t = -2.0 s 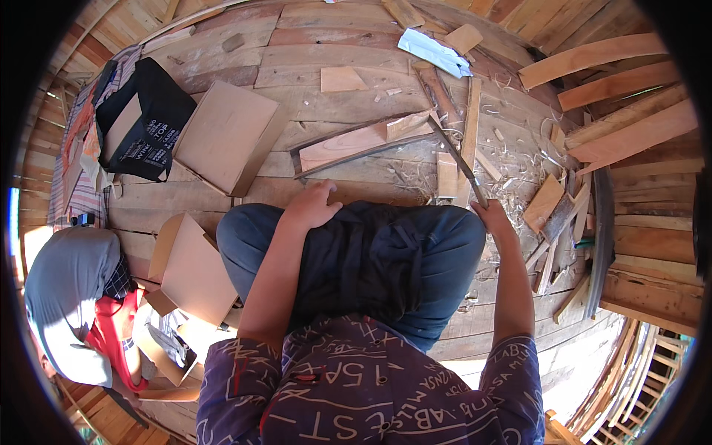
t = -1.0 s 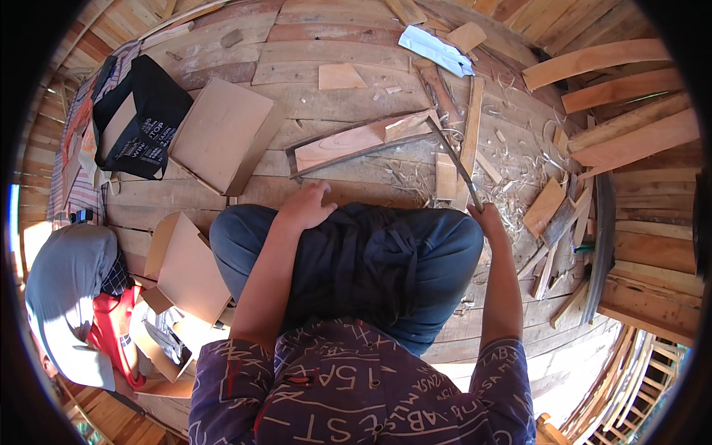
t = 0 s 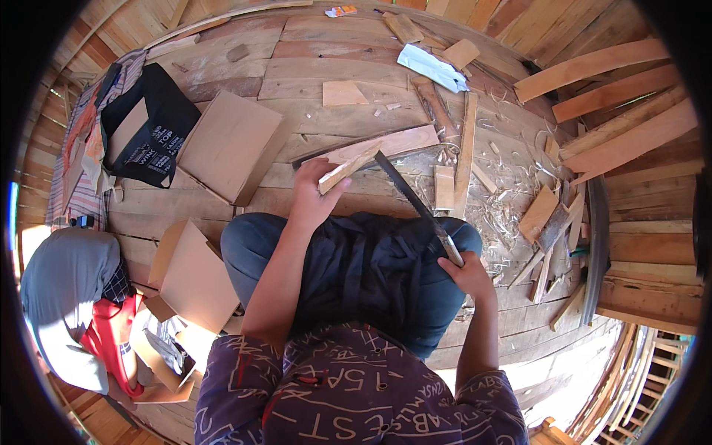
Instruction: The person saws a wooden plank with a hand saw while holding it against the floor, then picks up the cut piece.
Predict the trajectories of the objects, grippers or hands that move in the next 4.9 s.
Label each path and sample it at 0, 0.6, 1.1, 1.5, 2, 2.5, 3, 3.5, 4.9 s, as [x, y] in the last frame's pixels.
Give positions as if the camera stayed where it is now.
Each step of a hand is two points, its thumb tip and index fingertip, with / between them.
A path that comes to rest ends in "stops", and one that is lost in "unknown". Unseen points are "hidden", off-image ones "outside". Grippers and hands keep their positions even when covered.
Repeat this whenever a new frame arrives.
hand saw: [433, 221] [427, 225] [452, 209] [456, 215] [460, 216] [482, 187] [441, 159] [434, 161] [437, 168]
short pale wooden plank: [348, 169] [345, 167] [327, 160] [335, 165] [381, 144] [382, 152] [391, 147] stops
left hand: [347, 183]/[335, 162] [341, 177]/[337, 168] [327, 169]/[326, 167] [332, 168]/[335, 169] [389, 151]/[386, 154] [390, 165]/[371, 129] [408, 155]/[384, 129] [409, 151]/[389, 127] [407, 149]/[387, 127]
right hand: [441, 259]/[454, 270] [436, 265]/[450, 274] [444, 253]/[453, 261] [452, 248]/[454, 260] [461, 248]/[456, 259] [477, 216]/[473, 226] [447, 181]/[450, 187] [438, 179]/[441, 184] [443, 188]/[448, 196]

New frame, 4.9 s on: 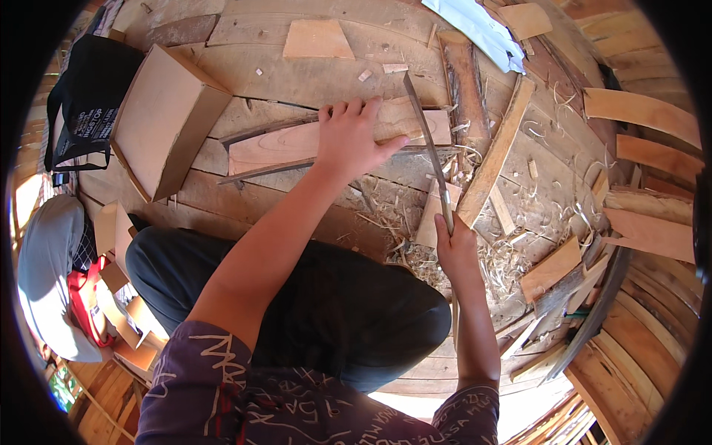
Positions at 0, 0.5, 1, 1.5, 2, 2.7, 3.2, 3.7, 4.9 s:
hand saw: [441, 180] [433, 158] [434, 159] [440, 177] [448, 192] [445, 177] [444, 180] [455, 219] [449, 222]
right hand: [438, 215]/[443, 225] [432, 196]/[437, 199] [430, 195]/[435, 203] [436, 209]/[440, 218] [440, 224]/[443, 234] [439, 213]/[444, 223] [439, 218]/[443, 228] [446, 250]/[449, 261] [442, 254]/[445, 264]

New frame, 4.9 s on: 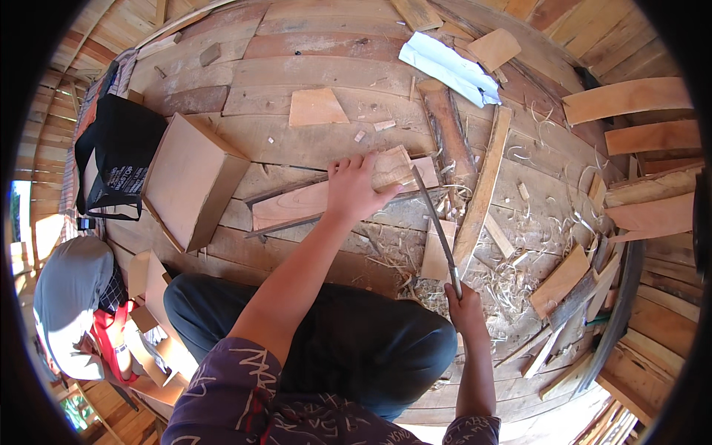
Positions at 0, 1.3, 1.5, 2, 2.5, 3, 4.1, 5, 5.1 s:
hand saw: [448, 254] [446, 247] [447, 245] [456, 261] [447, 243] [447, 231] [443, 236] [429, 215] [428, 210]
right hand: [445, 284]/[450, 293] [445, 278]/[452, 288] [447, 278]/[454, 287] [451, 290]/[455, 302] [448, 276]/[453, 288] [447, 265]/[454, 281] [441, 267]/[447, 281] [432, 247]/[438, 258] [431, 242]/[437, 253]

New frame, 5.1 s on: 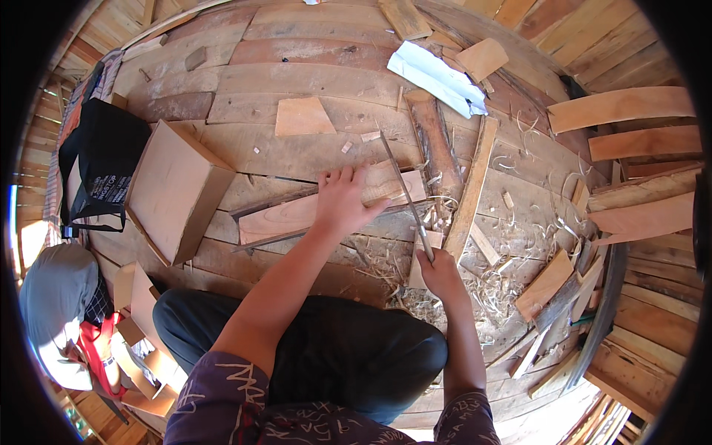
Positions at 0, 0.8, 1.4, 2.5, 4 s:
hand saw: [418, 222] [429, 227] [417, 191] [420, 199] [426, 220]
right hand: [421, 254]/[426, 265] [425, 261]/[434, 277] [415, 226]/[422, 239] [417, 231]/[422, 236] [423, 250]/[429, 264]

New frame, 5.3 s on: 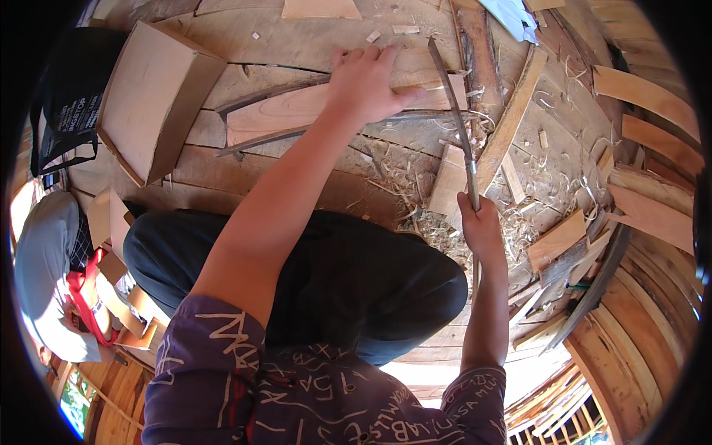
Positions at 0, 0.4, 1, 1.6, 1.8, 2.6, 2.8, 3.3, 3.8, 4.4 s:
hand saw: [467, 154] [454, 125] [455, 117] [457, 104] [458, 118] [458, 135] [453, 101] [467, 172] [454, 105] [457, 116]
right hand: [460, 189]/[465, 210] [451, 166]/[454, 184] [452, 158]/[456, 174] [453, 145]/[458, 162] [454, 161]/[459, 178] [452, 175]/[456, 194] [446, 139]/[449, 157] [456, 206]/[460, 225] [446, 143]/[449, 159] [448, 154]/[454, 176]

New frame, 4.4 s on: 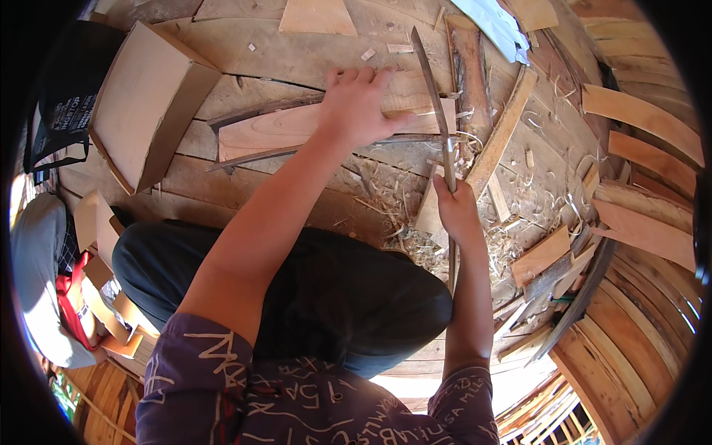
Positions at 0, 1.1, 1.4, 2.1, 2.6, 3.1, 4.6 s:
hand saw: [446, 137] [446, 133] [452, 158] [457, 166] [449, 143] [451, 142] [454, 140]
right hand: [436, 175]/[440, 196] [434, 172]/[436, 189] [438, 195]/[441, 215] [444, 200]/[449, 223] [441, 183]/[445, 206] [442, 188]/[446, 212] [444, 188]/[449, 213]

